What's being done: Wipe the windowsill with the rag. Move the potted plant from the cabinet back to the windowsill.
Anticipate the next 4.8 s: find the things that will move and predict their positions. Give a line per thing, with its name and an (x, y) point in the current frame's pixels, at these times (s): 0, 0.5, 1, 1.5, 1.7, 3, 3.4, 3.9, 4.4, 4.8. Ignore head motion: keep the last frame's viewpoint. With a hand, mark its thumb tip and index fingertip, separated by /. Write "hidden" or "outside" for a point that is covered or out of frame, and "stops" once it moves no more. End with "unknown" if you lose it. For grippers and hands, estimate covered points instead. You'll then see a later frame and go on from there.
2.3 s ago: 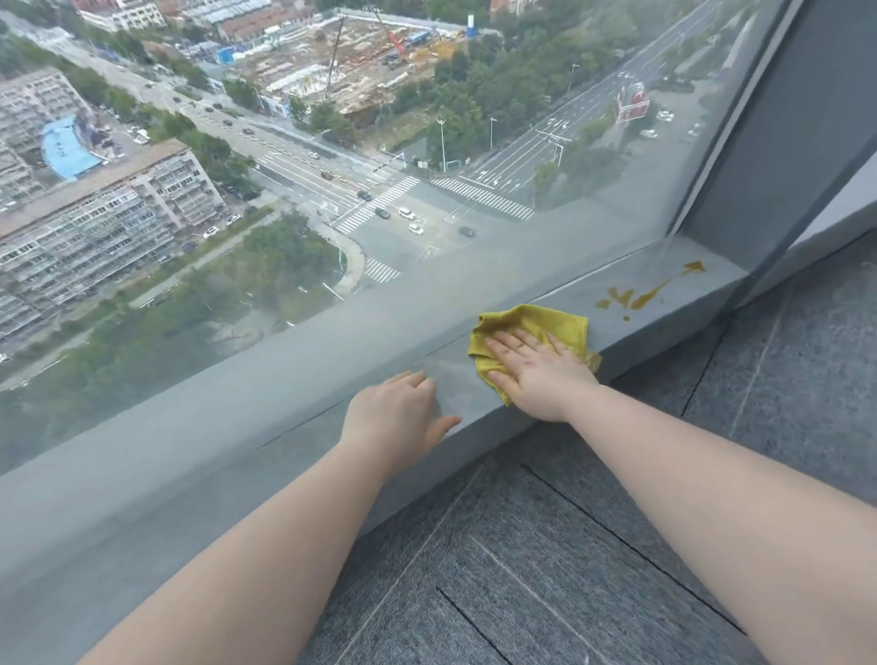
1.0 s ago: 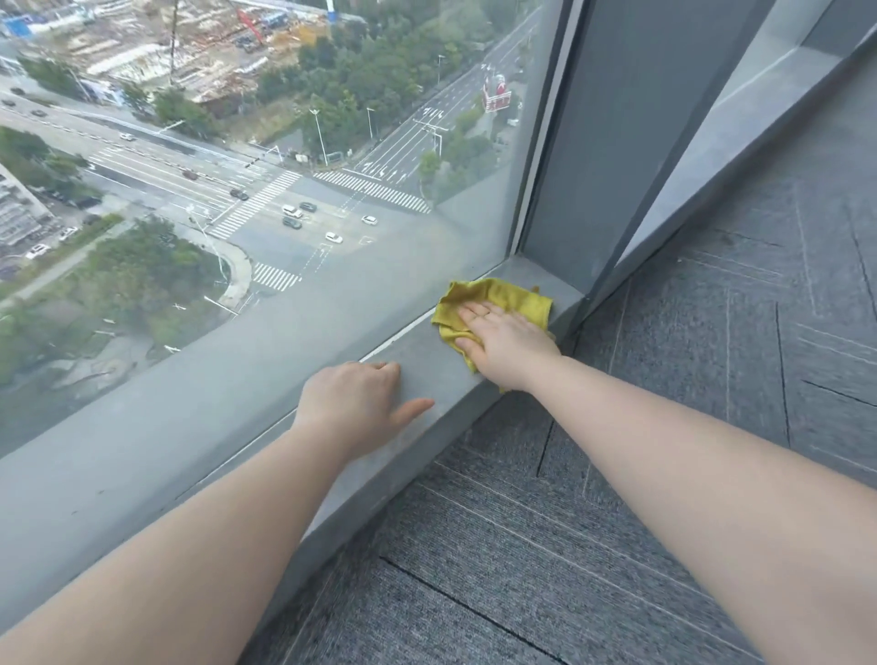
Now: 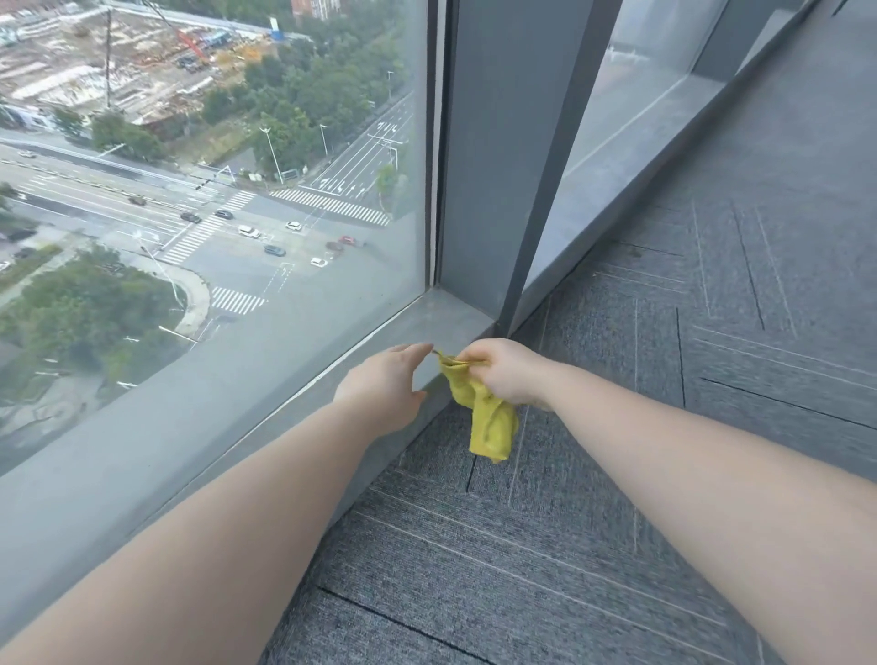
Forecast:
yellow rag: (482, 409) (429, 456) outside hidden hidden hidden hidden hidden hidden hidden
left hand: (422, 389)/(429, 337) (390, 438)/(377, 439) outside unknown
right hand: (472, 366)/(453, 367) (418, 476)/(394, 447) outside unknown

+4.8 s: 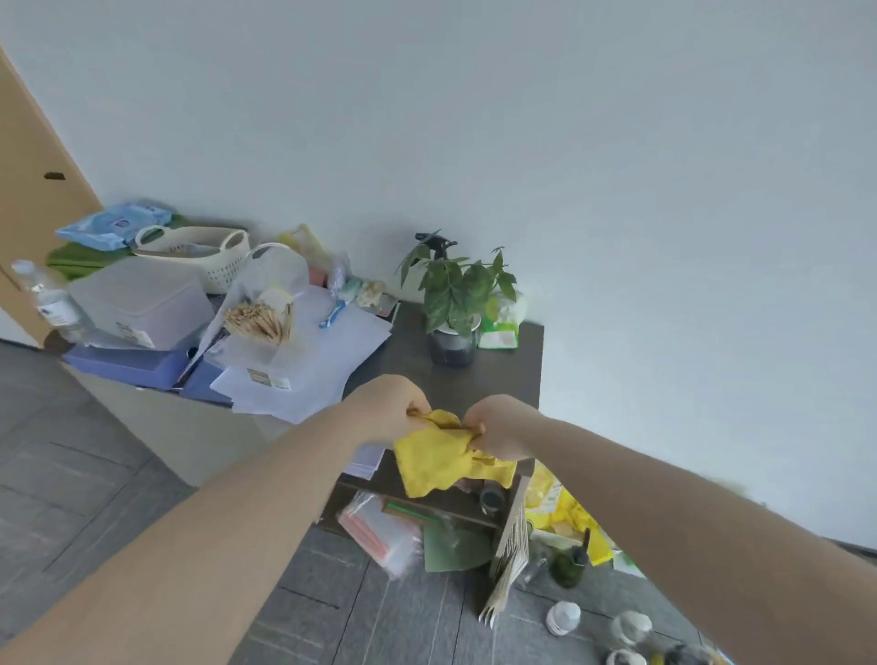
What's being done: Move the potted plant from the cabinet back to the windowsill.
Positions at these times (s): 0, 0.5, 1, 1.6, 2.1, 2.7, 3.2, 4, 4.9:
yellow rag: (441, 454) (422, 417) (436, 429) (436, 432) (436, 432) (436, 432) hidden hidden hidden
potted plant: (458, 308) (458, 308) (458, 308) (456, 308) (476, 295) (615, 303) outside hidden hidden
left hand: (429, 424)/(421, 432) (408, 374)/(400, 382) (415, 372)/(419, 371) (440, 350)/(440, 329) (457, 341)/(458, 310) (567, 346)/(582, 301) outside unknown
right hand: (482, 435)/(472, 445) (441, 402)/(448, 406) (471, 392)/(460, 392) (451, 350)/(469, 348) (464, 343)/(475, 343) (588, 360)/(603, 353) outside unknown

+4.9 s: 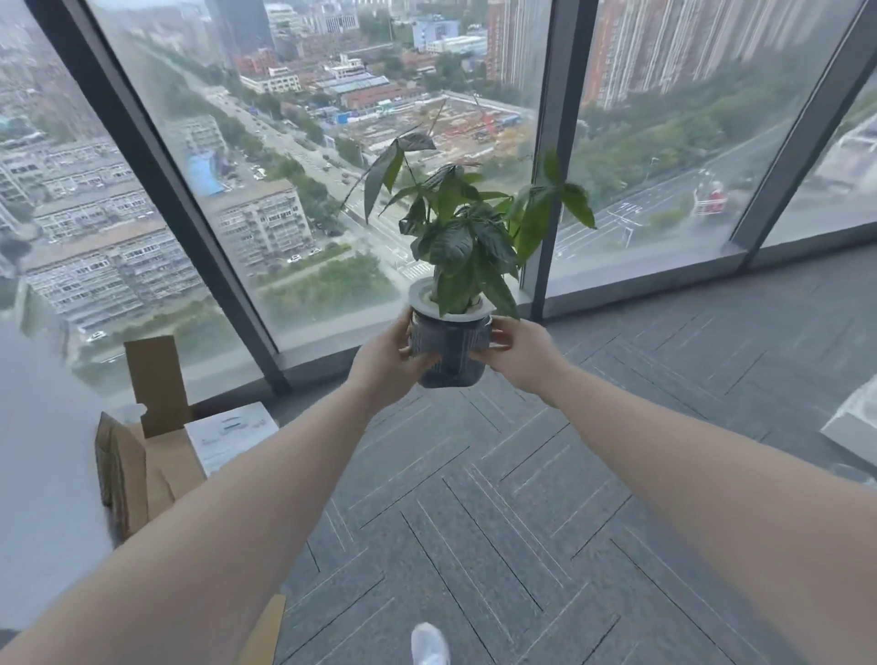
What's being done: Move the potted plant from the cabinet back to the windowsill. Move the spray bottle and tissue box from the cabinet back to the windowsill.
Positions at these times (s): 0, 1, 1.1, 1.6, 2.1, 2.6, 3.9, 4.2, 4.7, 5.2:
potted plant: (459, 277) (481, 158) (479, 160) (484, 194) (477, 255) (472, 287) (472, 305) stops
left hand: (439, 351)/(412, 295) (473, 177)/(462, 157) (476, 176)/(464, 159) (480, 206)/(471, 192) (476, 269)/(467, 257) (470, 302)/(463, 291) (469, 282)/(464, 285) (454, 224)/(449, 230) (411, 159)/(405, 165) (361, 190)/(352, 201)
right hand: (468, 350)/(471, 335) (487, 172)/(489, 167) (485, 173)/(487, 169) (491, 201)/(492, 198) (486, 265)/(486, 262) (480, 299)/(480, 296) (488, 276)/(492, 280) (476, 215)/(481, 221) (436, 148)/(437, 152) (383, 172)/(384, 179)

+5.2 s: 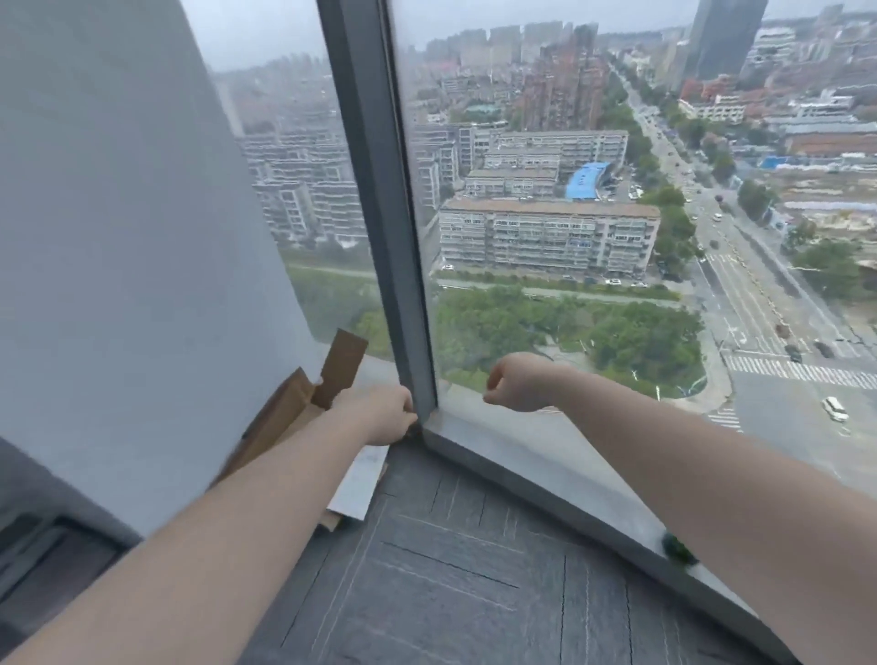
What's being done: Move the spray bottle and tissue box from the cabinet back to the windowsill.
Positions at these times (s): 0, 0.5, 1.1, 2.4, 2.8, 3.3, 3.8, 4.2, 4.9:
left hand: (419, 408)/(411, 407) outside unknown
right hand: (485, 394)/(499, 394) outside unknown

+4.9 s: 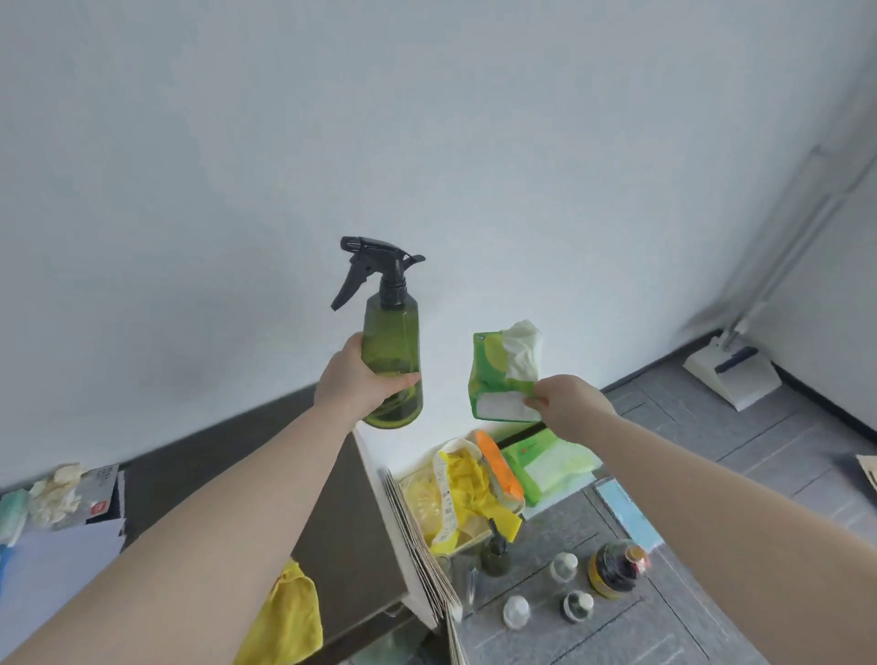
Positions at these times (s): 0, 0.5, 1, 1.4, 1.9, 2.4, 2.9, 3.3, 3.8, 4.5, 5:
green spray bottle: (391, 343) outside outside outside outside outside outside outside outside outside outside
green tissue pack: (506, 374) outside outside outside outside outside outside outside outside outside outside
left hand: (421, 373)/(382, 340) outside/(855, 345) outside outside outside outside outside outside outside outside outside
right hand: (529, 394)/(549, 414) outside outside outside outside outside outside outside outside outside outside

